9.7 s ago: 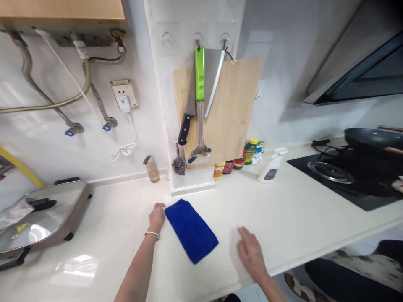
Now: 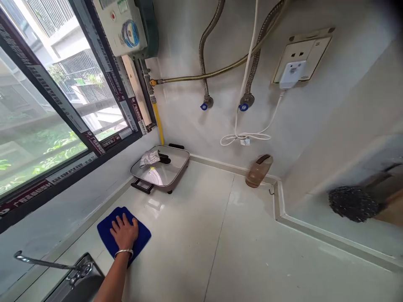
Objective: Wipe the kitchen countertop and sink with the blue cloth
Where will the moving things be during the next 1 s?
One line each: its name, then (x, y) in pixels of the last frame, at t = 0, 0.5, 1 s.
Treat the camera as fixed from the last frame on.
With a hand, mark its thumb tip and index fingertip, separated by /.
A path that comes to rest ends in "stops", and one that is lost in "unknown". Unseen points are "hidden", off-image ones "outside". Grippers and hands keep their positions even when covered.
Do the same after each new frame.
blue cloth: (123, 236) (144, 200) (176, 224)
left hand: (133, 219)/(123, 215) (153, 191)/(145, 191) (187, 214)/(179, 203)

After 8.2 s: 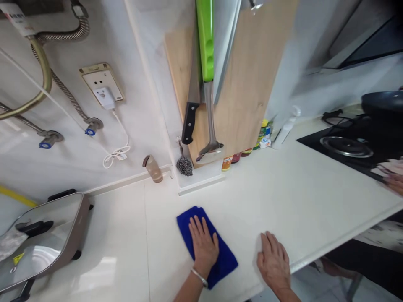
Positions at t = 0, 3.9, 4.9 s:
blue cloth: (207, 246) (288, 224) (180, 230)
right hand: (262, 253)/(263, 234) (284, 236)/(271, 219) (173, 246)/(164, 228)

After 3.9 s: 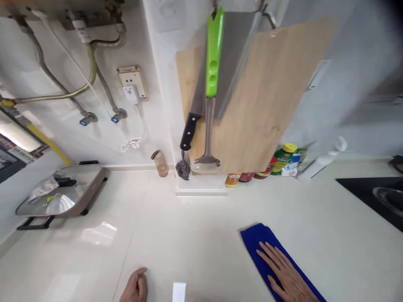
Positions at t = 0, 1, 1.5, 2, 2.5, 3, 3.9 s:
blue cloth: (278, 266) (166, 224) (166, 262) (212, 281) (181, 296) (113, 294) (148, 286)
right hand: (269, 276)/(259, 252) (156, 235)/(153, 217) (162, 271)/(145, 262) (219, 300)/(200, 297) outside outside (141, 301)/(123, 300)

